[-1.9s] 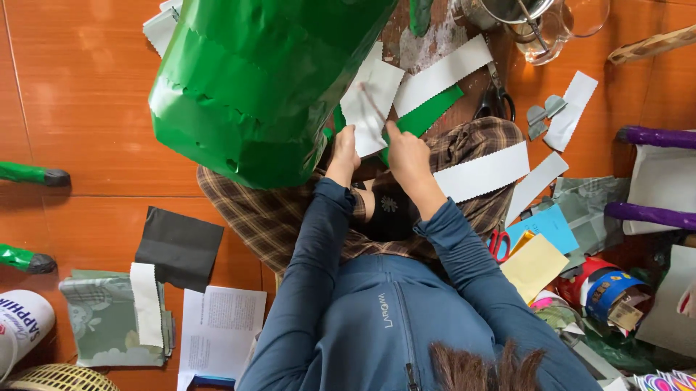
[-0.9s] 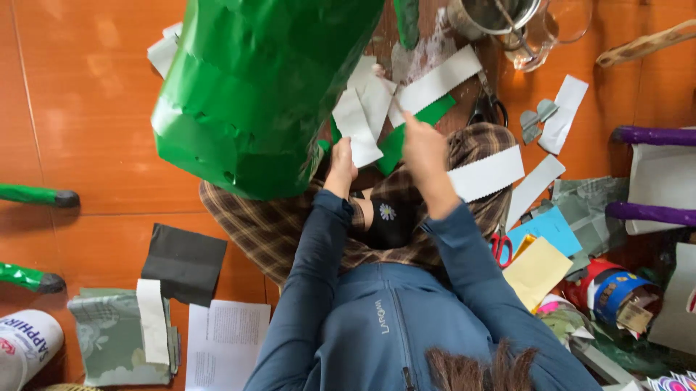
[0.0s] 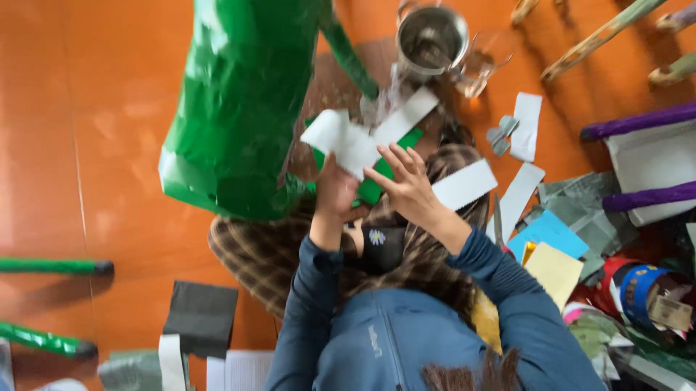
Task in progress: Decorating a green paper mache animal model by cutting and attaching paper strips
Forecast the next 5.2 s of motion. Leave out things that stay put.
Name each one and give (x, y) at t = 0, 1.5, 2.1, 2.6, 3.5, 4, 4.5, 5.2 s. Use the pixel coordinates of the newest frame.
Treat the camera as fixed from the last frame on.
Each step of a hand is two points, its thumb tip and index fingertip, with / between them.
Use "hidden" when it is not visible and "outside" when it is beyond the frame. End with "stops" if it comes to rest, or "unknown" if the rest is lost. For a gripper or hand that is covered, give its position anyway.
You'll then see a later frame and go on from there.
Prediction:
green paper strip with white back: (340, 141) (326, 162) (300, 53) (299, 54) (296, 54) (287, 22) (285, 41) (281, 45)
left hand: (331, 147)/(344, 139) (287, 174)/(287, 177) (224, 5)/(237, 6) outside (227, 35)/(223, 22) outside outside outside
right hand: (383, 176)/(361, 166) (377, 108)/(374, 110) (350, 45)/(346, 38) (370, 68)/(368, 62) (345, 19)/(356, 36) (333, 16)/(349, 21) (321, 29)/outside outside

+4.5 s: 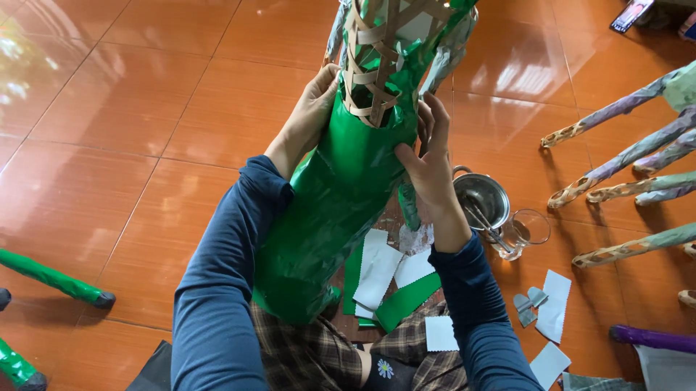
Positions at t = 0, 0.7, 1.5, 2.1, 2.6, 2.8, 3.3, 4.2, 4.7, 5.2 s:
thin glue applicator stick: (478, 222) (478, 222) (478, 222) (478, 222) (478, 222) (480, 212) (483, 194) (372, 249) (369, 289) (387, 273)
green paper strip with white back: (365, 143) (362, 145) (359, 130) (367, 135) hidden hidden hidden hidden hidden hidden
green paper strip with white back: (377, 276) (377, 276) (377, 276) (377, 276) (377, 276) (385, 260) (377, 269) (365, 271) stops
left hand: (341, 75)/(350, 79) (347, 76)/(353, 60) (322, 62)/(354, 64) (329, 82)/(351, 97) (407, 277)/(413, 266) (382, 289)/(373, 273) (375, 291)/(363, 273) (363, 281)/(357, 275) (355, 270)/(356, 272) (353, 264)/(350, 266)
right hand: (396, 145)/(424, 96) (407, 125)/(428, 78) (389, 142)/(400, 111) (421, 134)/(427, 103) (465, 280)/(460, 271) (470, 283)/(465, 274) (480, 210)/(481, 212) (400, 283)/(391, 275) (402, 328)/(398, 320) (415, 324)/(411, 309)

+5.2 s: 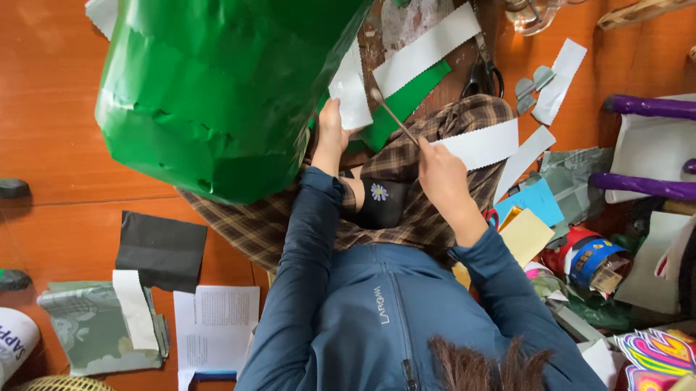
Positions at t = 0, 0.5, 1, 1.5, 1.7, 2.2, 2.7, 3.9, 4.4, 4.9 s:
thin glue applicator stick: (396, 118) (361, 72) (360, 64) (393, 177) (378, 153) (344, 101) (487, 46) outside stops
green paper strip with white back: (349, 90) (342, 89) (344, 86) (346, 97) (343, 103) (341, 104) (346, 95) (362, 78) (377, 111) (378, 117)
left hand: (336, 91)/(332, 91) (332, 95)/(328, 93) (337, 97)/(338, 94) (339, 98)/(339, 98) (341, 106)/(341, 104) (334, 109)/(329, 106) (336, 98)/(337, 94) (340, 72)/(352, 63) (352, 89)/(363, 85) (347, 129)/(352, 114)
right hand: (423, 160)/(418, 143) (381, 111)/(367, 89) (379, 105)/(368, 86) (405, 180)/(390, 163) (406, 155)/(394, 134) (365, 122)/(359, 115) (477, 90)/(480, 69) (372, 139)/(352, 125) (389, 132)/(385, 137) (387, 118)/(388, 94)

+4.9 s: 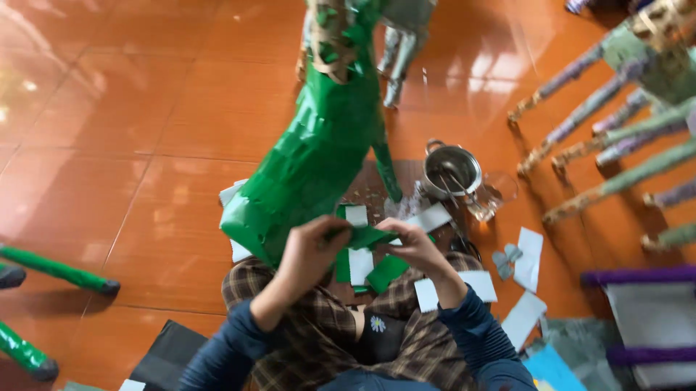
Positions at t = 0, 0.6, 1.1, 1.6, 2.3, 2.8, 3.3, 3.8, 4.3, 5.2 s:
green paper strip with white back: (364, 236) (343, 85) (350, 91) (348, 92) (343, 94) (351, 98) hidden hidden hidden hidden
stack of green and white paper strips: hidden hidden hidden hidden hidden hidden (252, 213) (248, 213) (227, 214) (366, 296)
left hand: (347, 238)/(349, 229) (293, 51)/(306, 60) (319, 41)/(321, 48) (316, 52)/(318, 38) (302, 47)/(329, 39) (296, 81)/(317, 84) unknown
right hand: (375, 250)/(375, 236) (381, 83)/(385, 89) (378, 86)/(384, 95) (381, 79)/(387, 66) (375, 102)/(369, 68) (384, 111)/(385, 83) (449, 217)/(444, 214) (447, 230)/(441, 224) (425, 251)/(420, 246) (374, 303)/(366, 289)

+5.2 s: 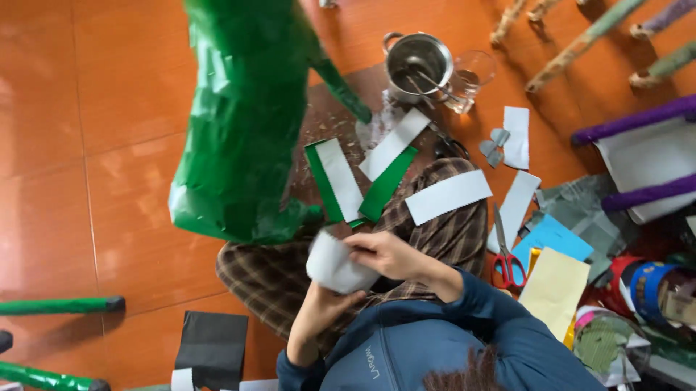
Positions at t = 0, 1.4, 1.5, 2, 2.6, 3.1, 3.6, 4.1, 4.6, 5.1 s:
stack of green and white paper strips: (339, 264) (359, 241) (359, 240) (361, 243) (358, 246) (359, 245) (357, 246) (356, 248) (365, 252) (364, 240)
left hand: (367, 301)/(345, 261) (363, 248)/(357, 239) (362, 249)/(357, 241) (357, 227)/(348, 230) (361, 249)/(358, 250) (356, 231)/(354, 232) (361, 243)/(357, 239) (364, 241)/(353, 246) (366, 241)/(364, 238) (369, 238)/(364, 222)
right hand: (350, 262)/(339, 250) (376, 228)/(381, 202) (373, 227)/(376, 209) (385, 220)/(390, 215) (374, 226)/(376, 222) (393, 219)/(396, 216) (377, 226)/(380, 212) (378, 220)/(381, 210) (380, 213)/(385, 206) (386, 198)/(383, 191)

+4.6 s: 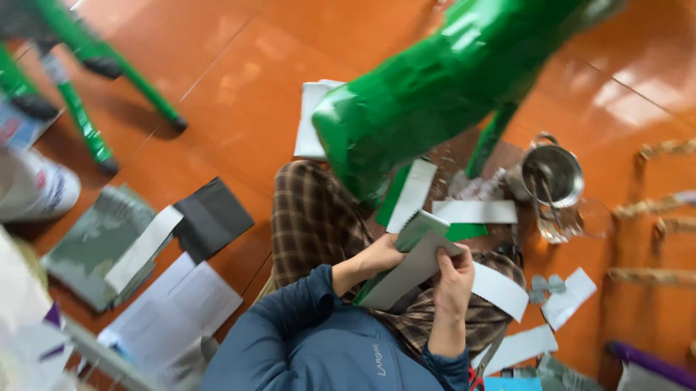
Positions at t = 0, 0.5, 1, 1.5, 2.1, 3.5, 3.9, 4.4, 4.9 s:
stack of green and white paper strips: (408, 264) (417, 255) (350, 244) (356, 248) (375, 259) (400, 255) (405, 258) (406, 254) (415, 251)
left hand: (411, 258)/(412, 255) (418, 258)/(423, 244) (341, 217)/(343, 216) (358, 236)/(360, 235) (367, 236)/(366, 269) (403, 249)/(411, 239) (420, 223)/(411, 235) (433, 229)/(411, 233) (447, 220)/(428, 226)
right hand: (439, 249)/(448, 248) (457, 243)/(459, 236) (411, 240)/(415, 232) (384, 255)/(392, 250) (386, 247)/(406, 229) (433, 241)/(427, 234) (434, 245)/(431, 240) (433, 240)/(433, 232) (446, 233)/(444, 226)

